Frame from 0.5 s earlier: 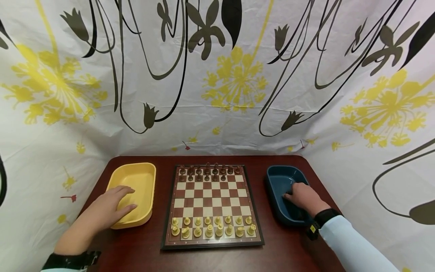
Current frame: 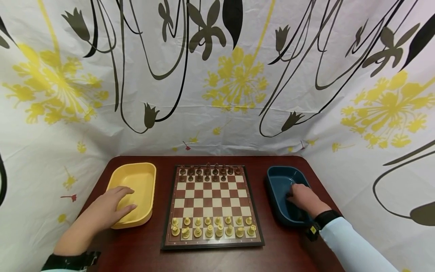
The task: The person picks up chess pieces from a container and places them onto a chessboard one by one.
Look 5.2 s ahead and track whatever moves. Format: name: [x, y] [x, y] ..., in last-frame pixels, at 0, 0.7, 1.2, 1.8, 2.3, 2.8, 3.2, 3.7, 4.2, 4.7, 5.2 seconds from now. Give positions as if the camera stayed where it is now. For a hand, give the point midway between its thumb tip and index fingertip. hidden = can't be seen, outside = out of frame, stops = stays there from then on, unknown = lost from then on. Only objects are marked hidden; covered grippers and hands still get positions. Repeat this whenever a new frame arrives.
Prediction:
dark brown chess pawn: hidden [288, 190] [282, 185] [247, 185] [226, 186] [222, 188] [223, 189] hidden hidden hidden hidden
left hand: [137, 201] [139, 200] [148, 198] [195, 190] [221, 192] [220, 192] [222, 190] [233, 182] [238, 178] stops
right hand: [292, 199] [293, 194] [284, 190] [250, 189] [229, 195] [224, 195] [234, 191] [252, 193] [257, 195] stops

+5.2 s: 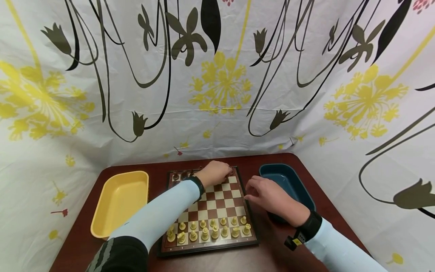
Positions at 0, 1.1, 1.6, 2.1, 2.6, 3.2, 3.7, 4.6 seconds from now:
dark brown chess pawn: [295, 212] [295, 212] [295, 212] [295, 212] hidden hidden hidden [287, 194]
left hand: [228, 179] [176, 184] [137, 204] [132, 211] [131, 213] [129, 214] stops
right hand: [248, 197] [274, 193] [284, 195] [293, 203] [299, 209] [297, 210] [297, 209] [288, 194]

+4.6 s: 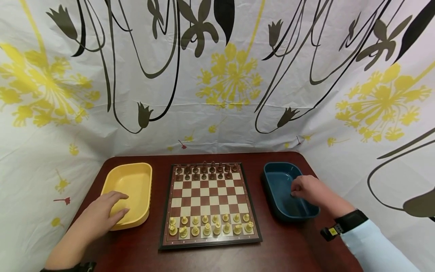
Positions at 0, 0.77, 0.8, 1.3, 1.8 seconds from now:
dark brown chess pawn: [293, 195] [255, 175] [253, 175] [236, 167] [236, 175]
right hand: [294, 195] [257, 177] [255, 176] [240, 168] [237, 175]

